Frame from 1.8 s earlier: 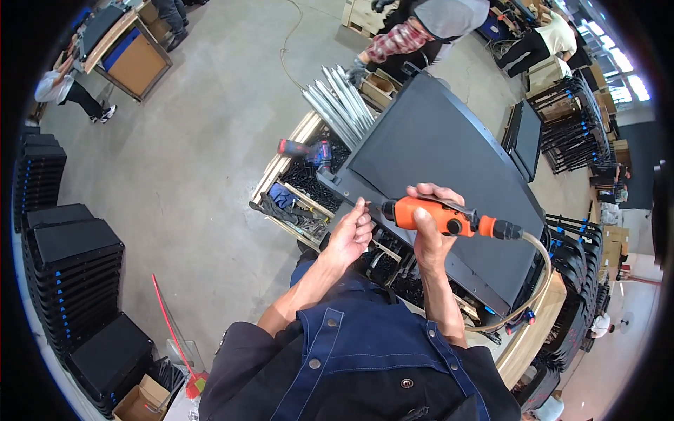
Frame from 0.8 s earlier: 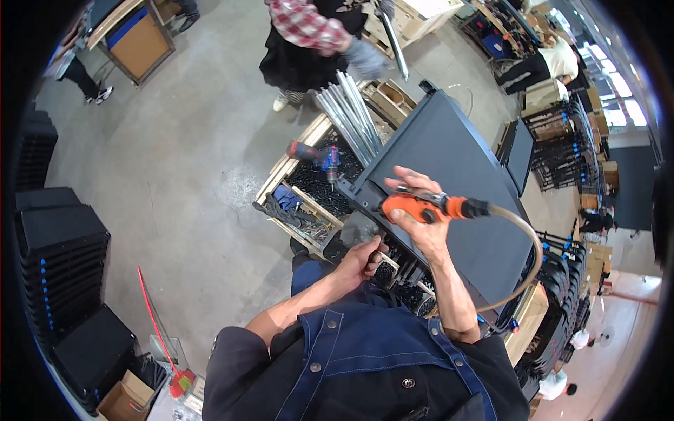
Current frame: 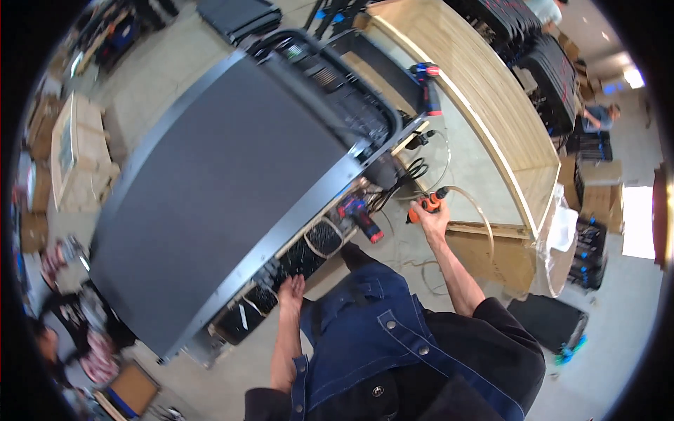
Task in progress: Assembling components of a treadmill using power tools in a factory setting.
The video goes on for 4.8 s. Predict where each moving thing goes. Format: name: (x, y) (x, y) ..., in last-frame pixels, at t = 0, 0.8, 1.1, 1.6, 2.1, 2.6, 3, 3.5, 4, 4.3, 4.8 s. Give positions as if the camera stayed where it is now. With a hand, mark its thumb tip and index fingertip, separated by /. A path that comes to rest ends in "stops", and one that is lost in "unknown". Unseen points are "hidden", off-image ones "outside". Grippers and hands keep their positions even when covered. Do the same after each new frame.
orange pneumatic screwdriver: (427, 205) (387, 169) (396, 162) stops
steel roller with black pulley: hidden (481, 148) (481, 148) (481, 148) (478, 144) (503, 103) (491, 83) (413, 65) (415, 70) (440, 85) (480, 118)
black rubber drive belt loop: hidden hidden hidden hidden hidden hidden hidden (321, 96) (361, 69) (413, 100) (427, 141)
left hand: (287, 277)/(291, 275) (352, 257)/(348, 255) (451, 198)/(446, 193) (491, 146)/(490, 142) (491, 148)/(490, 145) (492, 109)/(483, 106) (462, 84)/(442, 78) (413, 150)/(401, 156) (407, 131)/(392, 132) (424, 122)/(395, 118) (422, 152)/(397, 151)
right hand: (413, 203)/(424, 198) (386, 183)/(387, 174) (469, 179)/(456, 173) (463, 169)/(463, 175) (466, 161)/(468, 170) (501, 137)/(498, 139) (443, 145)/(435, 145) (318, 107)/(318, 106) (373, 67)/(370, 70) (424, 92)/(422, 96) (436, 149)/(436, 142)

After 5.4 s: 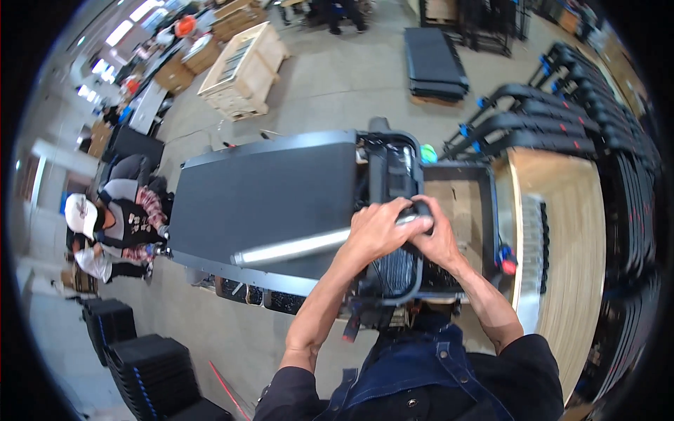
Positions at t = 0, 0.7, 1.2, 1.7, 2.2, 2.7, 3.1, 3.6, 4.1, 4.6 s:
steel roller with black pulley: (329, 241) (327, 129) (331, 212) (334, 214) (370, 215) (376, 217) (369, 221) (376, 216) stops
black rubber drive belt loop: (421, 210) (377, 111) hidden hidden hidden hidden hidden hidden hidden hidden
long black bolt: hidden hidden hidden hidden hidden hidden hidden hidden (408, 290) (386, 282)
left hand: (422, 224)/(408, 202) (322, 144)/(318, 135) (320, 294)/(314, 288) (331, 296)/(330, 297) (360, 305)/(355, 306) (370, 298)/(364, 299) (359, 297)/(349, 294) (358, 283)/(356, 287) (359, 290)/(372, 282) (360, 282)/(367, 281)
right hand: (403, 230)/(415, 197) (359, 98)/(371, 115) (307, 126)/(326, 136) (328, 125)/(349, 136) (374, 132)/(387, 141) (378, 126)/(389, 135) (421, 165)/(422, 165) (443, 275)/(442, 275) (414, 291)/(414, 288) (393, 296)/(393, 293)

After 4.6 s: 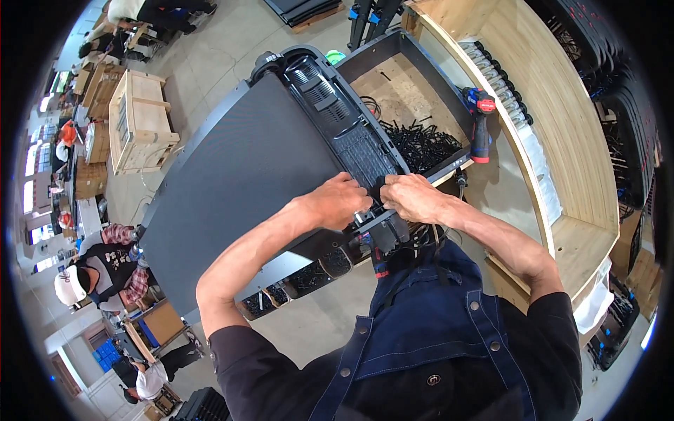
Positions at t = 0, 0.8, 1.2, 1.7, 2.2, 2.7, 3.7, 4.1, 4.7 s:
blue cordless drill with long bit: (481, 118) (481, 118) (480, 113) (498, 191) (476, 191) (472, 176) (458, 160) (496, 127) (481, 117)
left hand: (351, 214)/(357, 208) (356, 223)/(359, 213) (357, 222)/(356, 215) (355, 223)/(355, 218) (354, 224)/(354, 220) (351, 225)/(355, 216) (290, 228)/(271, 222) (286, 235)/(271, 227) (295, 240)/(278, 228)
right hand: (393, 205)/(391, 202) (390, 210)/(381, 204) (473, 126)/(484, 120) (485, 212)/(481, 188) (472, 217)/(465, 205) (471, 204)/(465, 196) (461, 192)/(447, 176) (482, 151)/(477, 129) (477, 142)/(485, 127)

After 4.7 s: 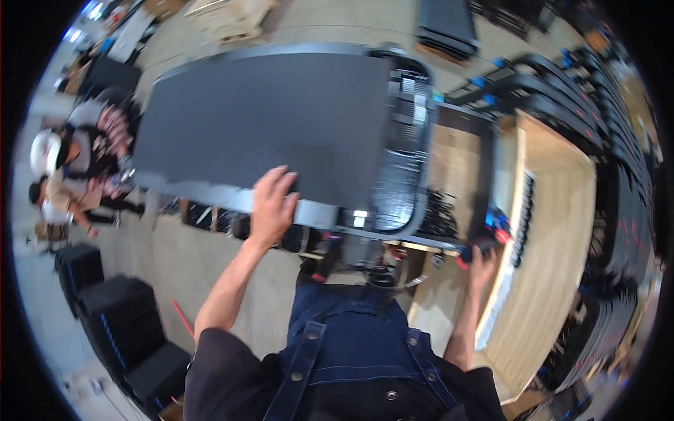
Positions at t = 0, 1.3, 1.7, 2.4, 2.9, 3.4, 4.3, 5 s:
black treadmill deck: (284, 132) (164, 180) (250, 89) (314, 143) (298, 137) (290, 134) stops
blue cordless drill with short bit: (327, 256) (327, 256) (327, 256) hidden hidden hidden (324, 254) (322, 282)
left hand: (289, 198)/(286, 177) (125, 227)/(121, 218) (79, 85)/(91, 65) (250, 46)/(239, 58) (181, 160)/(178, 147) (176, 172)/(177, 165) (220, 226)/(219, 220) (296, 248)/(296, 245)
right hand: (473, 245)/(486, 240) (219, 287)/(247, 244) (291, 176)/(282, 171) (319, 259)/(316, 252) (328, 232)/(325, 228) (343, 216)/(342, 215) (320, 260)/(341, 257) (335, 306)/(337, 279)

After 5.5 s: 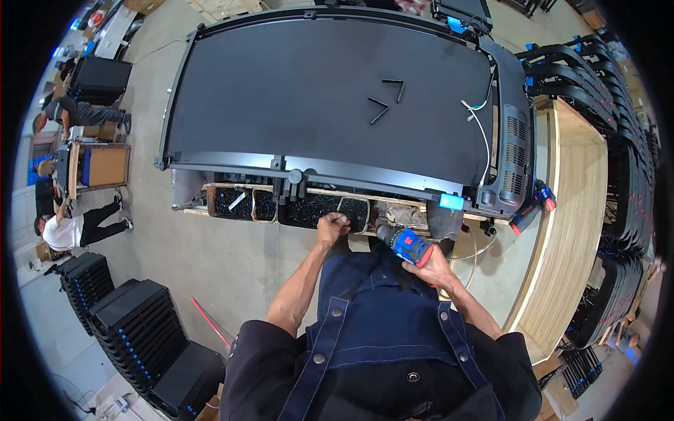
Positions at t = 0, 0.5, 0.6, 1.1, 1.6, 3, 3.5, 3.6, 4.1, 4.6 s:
blue cordless drill with short bit: (409, 246) (417, 236) (421, 236) (430, 230) (449, 210) (469, 205) (465, 204) (465, 204) (454, 221) (432, 248)
black L-shaped bracket: (381, 108) (381, 108) (381, 108) (381, 108) (381, 108) (425, 181) (427, 179) (426, 179) hidden hidden
small black screw: (345, 221) (359, 227) (362, 230) (377, 221) (410, 177) hidden hidden hidden hidden hidden
left hand: (345, 216)/(346, 216) (347, 228)/(351, 223) (349, 231)/(355, 225) (371, 220)/(370, 215) (364, 109)/(360, 97) (422, 172)/(422, 168) (422, 174)/(422, 166) (423, 173)/(422, 166) (426, 175)/(425, 170) (425, 175)/(429, 171)
right hand: (405, 267)/(408, 253) (408, 268)/(406, 246) (412, 268)/(409, 244) (424, 263)/(422, 236) (447, 241)/(445, 217) (480, 229)/(484, 219) (478, 224)/(479, 208) (477, 223)/(478, 206) (475, 222)/(469, 199) (441, 258)/(448, 218)

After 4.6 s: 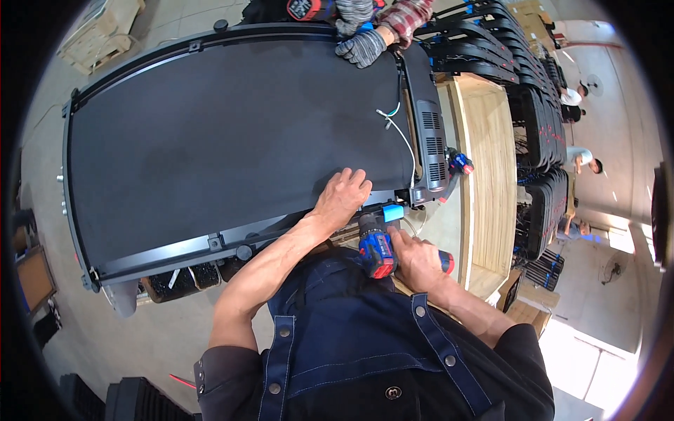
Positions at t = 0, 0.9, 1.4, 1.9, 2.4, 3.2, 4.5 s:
blue cordless drill with short bit: (378, 248) (395, 211) (408, 213) (406, 239) (399, 247) (417, 241) (408, 217)
small black screw: hidden hidden hidden (287, 250) (344, 248) (364, 231) hidden
left hand: (356, 194)/(359, 191) (350, 225)/(353, 217) (288, 249)/(287, 241) (294, 248)/(289, 249) (332, 254)/(337, 247) (356, 236)/(359, 230) (374, 219)/(386, 225)
right hand: (399, 263)/(393, 229) (409, 225)/(409, 209) (420, 229)/(414, 209) (406, 262)/(400, 240) (400, 273)/(390, 250) (408, 267)/(405, 250) (417, 233)/(417, 219)

